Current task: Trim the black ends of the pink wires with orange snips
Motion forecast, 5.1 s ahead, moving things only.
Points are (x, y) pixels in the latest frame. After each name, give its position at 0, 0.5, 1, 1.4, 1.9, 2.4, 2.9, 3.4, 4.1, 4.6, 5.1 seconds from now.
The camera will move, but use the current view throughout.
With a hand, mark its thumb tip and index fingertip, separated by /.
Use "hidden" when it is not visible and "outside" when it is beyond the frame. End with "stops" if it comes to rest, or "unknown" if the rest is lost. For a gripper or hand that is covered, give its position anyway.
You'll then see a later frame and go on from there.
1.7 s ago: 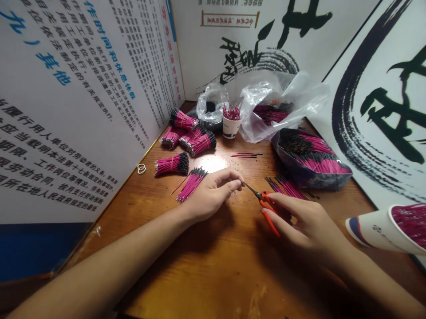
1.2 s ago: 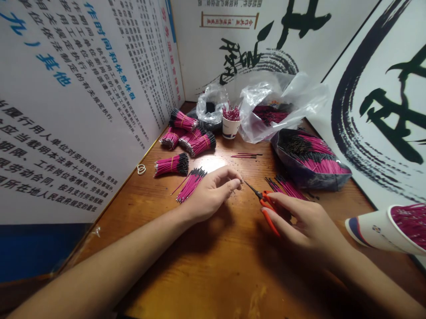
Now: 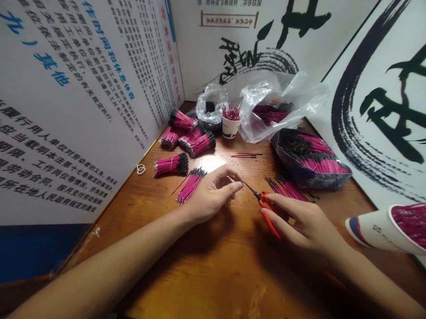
orange-handled snips: (264, 202) (266, 202) (282, 191) (280, 189) (278, 186) (277, 188) (274, 191) (273, 189) (274, 192) (274, 192) (274, 207)
pink wire with black end: hidden hidden hidden hidden hidden hidden hidden hidden hidden (267, 193) (263, 202)
left hand: (245, 185)/(241, 183) (245, 183)/(240, 183) (244, 197)/(247, 197) (233, 183)/(238, 184) (205, 175)/(207, 173) (213, 175)/(212, 174) (217, 176)/(215, 176) (218, 178)/(218, 178) (220, 180)/(218, 180) (220, 181)/(219, 182) (253, 201)/(253, 201)
right hand: (265, 211)/(259, 206) (266, 209)/(260, 205) (277, 191)/(272, 194) (277, 191)/(274, 191) (279, 194)/(288, 195) (279, 195)/(281, 193) (278, 197)/(282, 197) (276, 198)/(279, 196) (276, 196)/(283, 200) (274, 198)/(283, 203) (270, 210)/(271, 212)

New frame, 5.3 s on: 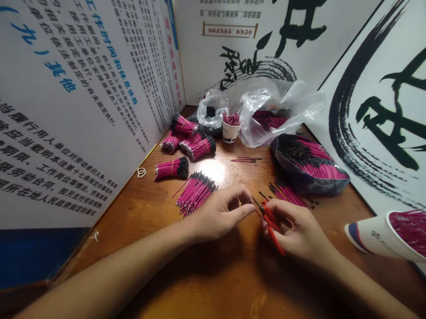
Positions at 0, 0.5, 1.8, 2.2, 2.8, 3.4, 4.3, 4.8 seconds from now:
orange-handled snips: (270, 220) (271, 197) (264, 211) stops
pink wire with black end: (260, 213) (240, 202) (235, 186) stops
left hand: (257, 208)/(254, 211) (242, 192)/(240, 193) (246, 190)/(241, 190) (245, 189)/(240, 190) (247, 189)/(242, 191) stops
right hand: (265, 225)/(267, 227) (270, 202)/(277, 208) (265, 218)/(259, 212) (267, 218)/(260, 217) (268, 216)/(260, 213) (266, 217)/(261, 210) stops

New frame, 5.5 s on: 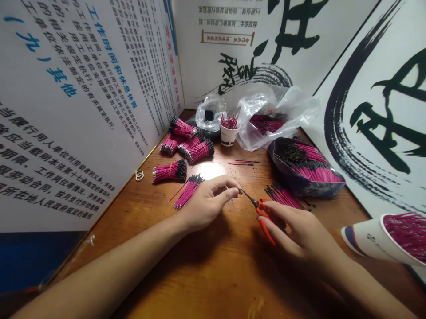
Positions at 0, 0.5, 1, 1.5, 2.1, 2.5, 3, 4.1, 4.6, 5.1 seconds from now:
orange-handled snips: (262, 211) (261, 212) (262, 212) (268, 200) (275, 197) (273, 196) (272, 198) (271, 199) (274, 195) (271, 203)
left hand: (240, 190)/(242, 195) (240, 191)/(242, 196) (240, 190)/(242, 196) (236, 196)/(240, 192) (209, 181)/(209, 182) (203, 181)/(204, 183) (206, 177)/(209, 176) (214, 193)/(218, 192) (217, 193)/(219, 194) (222, 194)/(222, 192)
right hand: (264, 218)/(256, 211) (263, 219)/(256, 214) (263, 219)/(257, 212) (267, 206)/(268, 206) (279, 205)/(284, 207) (276, 205)/(281, 205) (276, 206)/(279, 207) (272, 205)/(280, 211) (275, 201)/(279, 205) (274, 207)/(279, 212)

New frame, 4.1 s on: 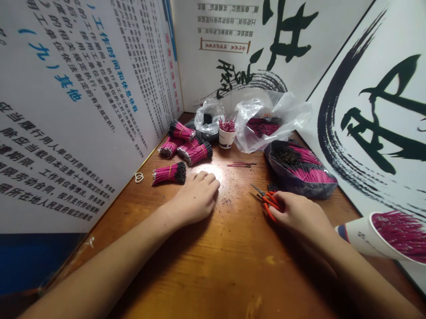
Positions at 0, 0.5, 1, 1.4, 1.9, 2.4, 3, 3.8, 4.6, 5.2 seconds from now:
orange-handled snips: (268, 200) (271, 196) (268, 203) (263, 214) (260, 214) (258, 209) (259, 205) (273, 197) (269, 205) (259, 211)
pink wire with black end: hidden (264, 200) (264, 202) (256, 212) (237, 203) (227, 192) (226, 193) hidden hidden hidden
pink wire with black end: hidden hidden hidden hidden hidden hidden hidden hidden (260, 205) (235, 205)
left hand: (213, 195)/(217, 193) (216, 195)/(218, 196) (221, 195)/(221, 193) (243, 209)/(243, 205) (238, 197)/(238, 199) (237, 192)/(235, 193) (237, 194)/(237, 195) (204, 181)/(200, 183) (241, 205)/(240, 208) (240, 195)/(236, 195)
right hand: (270, 205)/(277, 211) (272, 202)/(276, 205) (271, 207)/(276, 212) (265, 218)/(265, 222) (259, 219)/(257, 219) (259, 218)/(257, 210) (259, 213)/(258, 208) (277, 204)/(282, 205) (263, 215)/(264, 210) (258, 218)/(257, 214)

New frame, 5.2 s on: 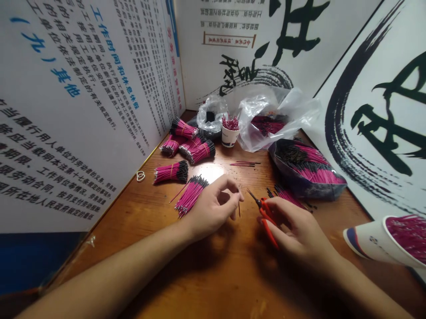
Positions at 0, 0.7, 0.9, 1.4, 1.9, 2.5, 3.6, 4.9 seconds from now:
pink wire with black end: (239, 206) (235, 190) stops
right hand: (263, 219)/(261, 215) (261, 219)/(261, 217) (261, 221)/(262, 221) (264, 219)/(262, 220) (261, 219)/(262, 221) (260, 220)/(261, 220) (262, 220)/(264, 222) (264, 220)/(265, 226)

